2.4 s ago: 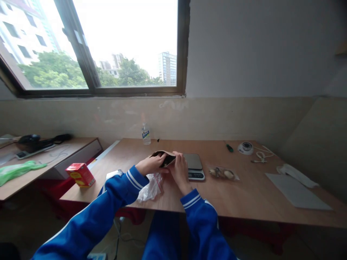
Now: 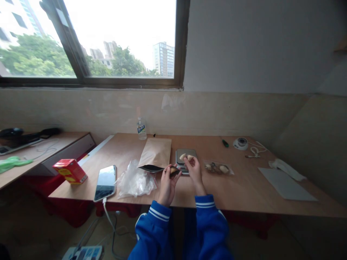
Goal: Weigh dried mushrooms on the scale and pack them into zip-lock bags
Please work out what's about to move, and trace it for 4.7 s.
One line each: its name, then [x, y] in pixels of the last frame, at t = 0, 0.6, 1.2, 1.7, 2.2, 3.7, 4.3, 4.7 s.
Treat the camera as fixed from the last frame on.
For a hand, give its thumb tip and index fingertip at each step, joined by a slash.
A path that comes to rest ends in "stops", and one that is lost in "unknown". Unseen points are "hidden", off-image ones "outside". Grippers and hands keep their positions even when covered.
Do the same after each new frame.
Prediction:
dark dried mushroom slice: [173, 172] [176, 175] [175, 180] [181, 182] [186, 154] [183, 155] stops
left hand: [170, 167]/[170, 166] [172, 171]/[173, 169] [169, 173]/[173, 172] [179, 173]/[180, 172] [184, 150]/[183, 151] [146, 162]/[146, 159] stops
right hand: [185, 158]/[187, 157] [179, 171]/[178, 164] [190, 158]/[192, 153] [197, 159]/[194, 155] [201, 159]/[198, 156] [151, 169]/[149, 167] [156, 171]/[156, 169] [156, 172]/[153, 170]

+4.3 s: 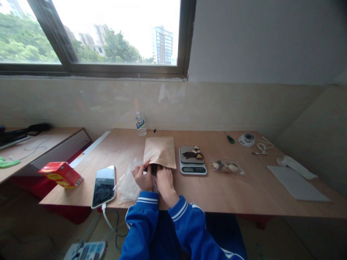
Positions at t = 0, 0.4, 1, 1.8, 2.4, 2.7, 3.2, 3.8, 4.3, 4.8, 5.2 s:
clear zip-lock bag: hidden hidden hidden hidden hidden hidden hidden hidden hidden [150, 172] [158, 173]
dark dried mushroom strip: hidden [160, 171] [194, 169] [192, 169] [185, 174] [192, 158] stops
left hand: [149, 164]/[149, 161] [150, 164]/[150, 161] [150, 164]/[149, 160] [150, 164]/[148, 160] [150, 163]/[149, 160] [150, 163]/[148, 160] [150, 164]/[147, 160] [148, 163]/[147, 160] [149, 157]/[150, 152] [155, 181]/[154, 176] [165, 184]/[167, 179]
right hand: [160, 172]/[159, 170] [160, 174]/[156, 171] [193, 171]/[190, 166] [195, 170]/[193, 165] [191, 175]/[185, 172] [196, 159]/[192, 156] [215, 170]/[212, 164] [216, 170]/[211, 166] [215, 171]/[210, 167] [221, 177]/[215, 171] [189, 175]/[184, 175]

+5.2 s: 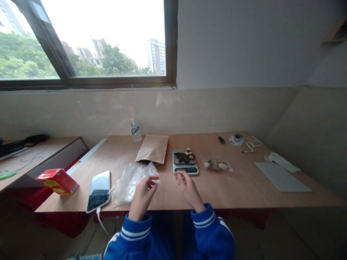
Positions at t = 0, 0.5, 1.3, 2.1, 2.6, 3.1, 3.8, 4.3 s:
clear zip-lock bag: [151, 173] [173, 166] [164, 176] [169, 174] [167, 177] [167, 175] [167, 175] [169, 177]
left hand: [157, 183]/[160, 179] [177, 182]/[176, 179] [155, 166]/[155, 175] [163, 170]/[162, 177] [161, 171]/[159, 178] [161, 171]/[158, 178] stops
right hand: [180, 173]/[176, 174] [175, 178]/[175, 183] [191, 164]/[190, 159] [190, 157]/[185, 154] [183, 159]/[178, 153] [183, 161]/[179, 159] [191, 159]/[189, 153] [184, 157]/[182, 153]

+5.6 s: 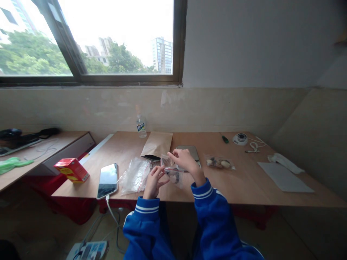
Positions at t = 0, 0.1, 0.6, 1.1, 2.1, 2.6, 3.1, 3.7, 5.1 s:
clear zip-lock bag: [172, 170] [172, 171] [166, 162] [173, 174] [177, 175] [176, 177] [177, 176] [180, 179] [178, 182]
left hand: [166, 167]/[162, 170] [166, 167]/[163, 170] [159, 164]/[160, 165] [160, 161]/[160, 160] [163, 167]/[166, 165] [162, 172]/[162, 172] [163, 170]/[164, 171] [166, 172]/[166, 171] [167, 172]/[166, 173]
right hand: [167, 153]/[173, 162] [166, 155]/[171, 162] [172, 161]/[175, 152] [184, 162]/[177, 158] [191, 169]/[190, 166] [194, 168]/[190, 168] [195, 167]/[192, 168] [198, 169]/[194, 170] [190, 171]/[190, 173]

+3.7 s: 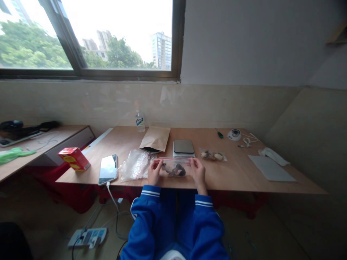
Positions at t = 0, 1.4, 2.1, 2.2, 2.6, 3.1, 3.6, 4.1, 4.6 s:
clear zip-lock bag: [175, 168] [173, 170] [175, 170] [175, 170] [177, 167] [177, 168] [175, 169] [178, 169] [183, 170]
left hand: [163, 161]/[162, 161] [163, 161]/[162, 163] [166, 162]/[165, 162] [166, 161]/[166, 162] [172, 161]/[172, 160] [175, 163]/[176, 163] [170, 162]/[172, 162] [173, 162]/[174, 162] [177, 160]/[178, 160]
right hand: [191, 158]/[188, 160] [185, 161]/[185, 163] [183, 161]/[183, 162] [183, 161]/[184, 162] [186, 161]/[185, 150] [182, 161]/[176, 164] [176, 163]/[175, 166] [180, 162]/[176, 162] [190, 160]/[188, 165]

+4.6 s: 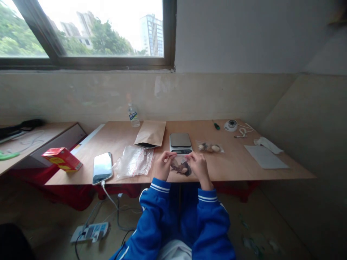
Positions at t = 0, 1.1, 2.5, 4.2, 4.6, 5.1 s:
brown kraft paper pouch: [151, 134] [151, 134] [151, 134] [157, 142] [157, 141] [158, 139]
clear zip-lock bag: [181, 165] [171, 163] [209, 152] [208, 143] stops
left hand: [174, 155]/[175, 155] [162, 155]/[163, 155] [154, 156]/[158, 155] [153, 151]/[153, 148] [155, 150]/[155, 147] [155, 149]/[155, 146]
right hand: [188, 154]/[186, 159] [179, 157]/[179, 161] [224, 138]/[226, 140] [152, 153]/[149, 148] [157, 152]/[154, 151] [160, 158]/[160, 154]

